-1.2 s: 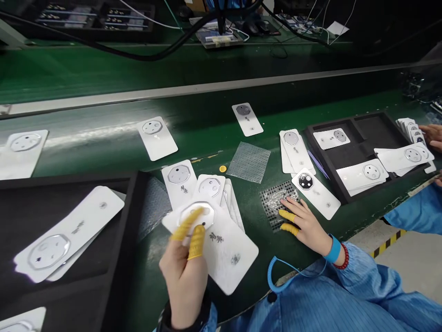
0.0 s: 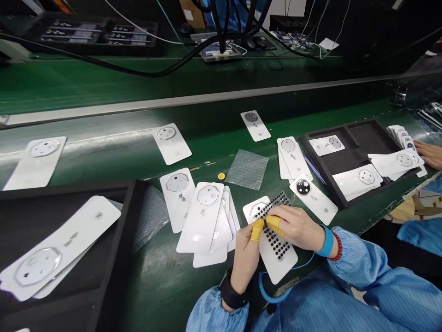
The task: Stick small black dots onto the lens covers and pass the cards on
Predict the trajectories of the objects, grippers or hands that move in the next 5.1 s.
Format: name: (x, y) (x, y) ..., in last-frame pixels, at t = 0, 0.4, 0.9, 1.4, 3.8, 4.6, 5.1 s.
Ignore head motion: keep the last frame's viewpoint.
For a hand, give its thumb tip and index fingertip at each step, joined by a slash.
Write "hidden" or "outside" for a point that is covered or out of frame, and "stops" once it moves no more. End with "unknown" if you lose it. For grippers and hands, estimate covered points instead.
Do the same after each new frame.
clear sheet of black dots: (275, 226) (274, 222) (273, 200) stops
white phone back card: (271, 242) (271, 242) (256, 248) (269, 253) (321, 146) (324, 145) (328, 144)
white phone back card: (256, 125) (256, 125) (256, 125) (256, 125) (256, 125) (229, 174) (207, 215)
left hand: (267, 225)/(265, 239) (262, 218)/(263, 230) (262, 240)/(249, 221) (274, 261)/(271, 259) unknown
right hand: (270, 222)/(268, 225) (274, 222)/(271, 223) (276, 221)/(274, 221) (279, 244)/(258, 234) (321, 147)/(320, 141) unknown

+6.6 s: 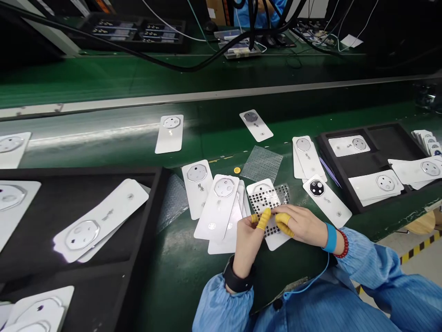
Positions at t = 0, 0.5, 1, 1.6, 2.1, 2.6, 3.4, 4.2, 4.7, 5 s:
clear sheet of black dots: (269, 208) hidden hidden (280, 189) (280, 189) (280, 189) (292, 253) (272, 226) (271, 220) (284, 212)
white phone back card: (269, 215) (266, 218) (281, 234) (280, 233) (282, 243) (271, 236) hidden (280, 234) (280, 234) (254, 232)
left hand: (270, 213)/(270, 222) (268, 223)/(244, 198) (290, 243)/(277, 214) (285, 242)/(276, 213) (279, 231)/(265, 218) (272, 221)/(253, 208) unknown
right hand: (278, 223)/(275, 223) (286, 204)/(285, 205) (285, 220)/(282, 221) (296, 229)/(281, 225) (296, 245)/(278, 232) (288, 235)/(276, 213) (331, 225)/(314, 219) (280, 225)/(274, 222) (279, 220)/(273, 224) (291, 209)/(286, 210)

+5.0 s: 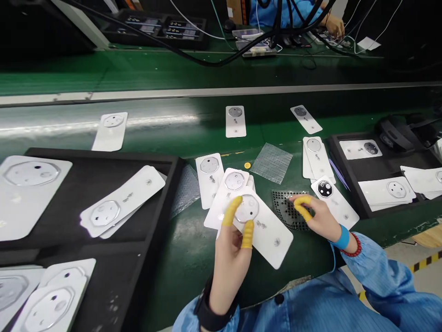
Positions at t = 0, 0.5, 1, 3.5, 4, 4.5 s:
white phone back card: (261, 226) (286, 235) (289, 246) hidden (362, 150) (362, 150)
white phone back card: (306, 119) (306, 119) (306, 119) (306, 119) (353, 99) (339, 98)
left hand: (258, 220)/(243, 204) (282, 238)/(283, 227) (285, 242)/(285, 223) unknown
right hand: (298, 208)/(292, 208) (284, 220)/(279, 222) (291, 231)/(280, 231) unknown

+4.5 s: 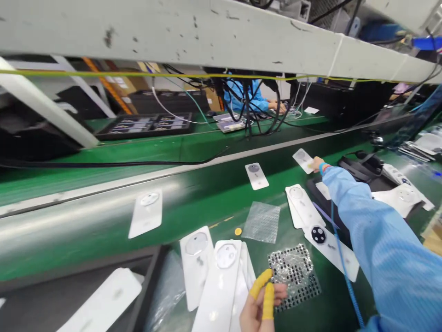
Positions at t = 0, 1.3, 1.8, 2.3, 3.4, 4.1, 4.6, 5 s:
clear sheet of black dots: (294, 276) (294, 276) (294, 276) (291, 279) (290, 274) (291, 278) (290, 264) (290, 264)
white phone back card: (304, 160) hidden hidden (301, 200) stops
white phone back card: (257, 175) hidden (255, 175) (223, 309) (287, 308) (287, 308) (277, 325) (288, 322)

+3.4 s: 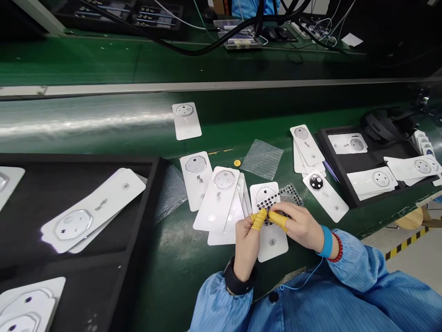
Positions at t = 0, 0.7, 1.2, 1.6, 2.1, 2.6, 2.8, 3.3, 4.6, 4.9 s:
clear sheet of black dots: (279, 203) (279, 207) (281, 193) (281, 193) (281, 193) (281, 193) (281, 193) (278, 206) (281, 217) (278, 209)
white phone back card: (269, 222) (269, 222) (260, 234) (270, 233) (271, 243) (271, 249) (268, 245) (217, 237) (276, 233) (266, 226)
left hand: (266, 213)/(272, 219) (268, 210)/(267, 227) (260, 221)/(242, 205) (271, 233)/(263, 220) (271, 236)/(259, 217) (280, 230)/(260, 214) (276, 227)/(258, 215) (214, 220)/(186, 203) (265, 214)/(267, 217) (267, 220)/(259, 209)
right hand: (273, 218)/(267, 219) (275, 218)/(271, 218) (284, 203)/(281, 203) (279, 220)/(273, 223) (289, 240)/(270, 233) (293, 242)/(271, 228) (293, 229)/(282, 207) (282, 216)/(277, 209) (271, 212)/(265, 217) (285, 202)/(278, 206)

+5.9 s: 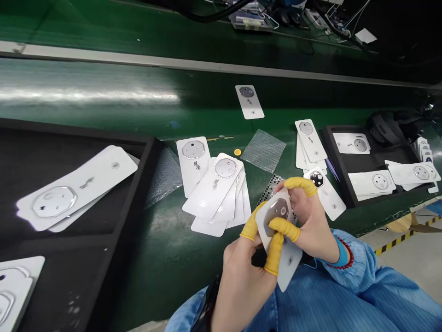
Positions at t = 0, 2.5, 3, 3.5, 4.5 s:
clear sheet of black dots: (271, 189) (271, 189) (271, 189) (286, 201) (280, 209)
white phone back card: (280, 238) (354, 145) stops
white phone back card: (249, 101) (270, 103) hidden hidden (267, 221)
left hand: (281, 244)/(275, 236) (254, 201)/(252, 193) (241, 197)/(234, 185) unknown
right hand: (270, 220)/(284, 190) (280, 111)/(287, 108) unknown

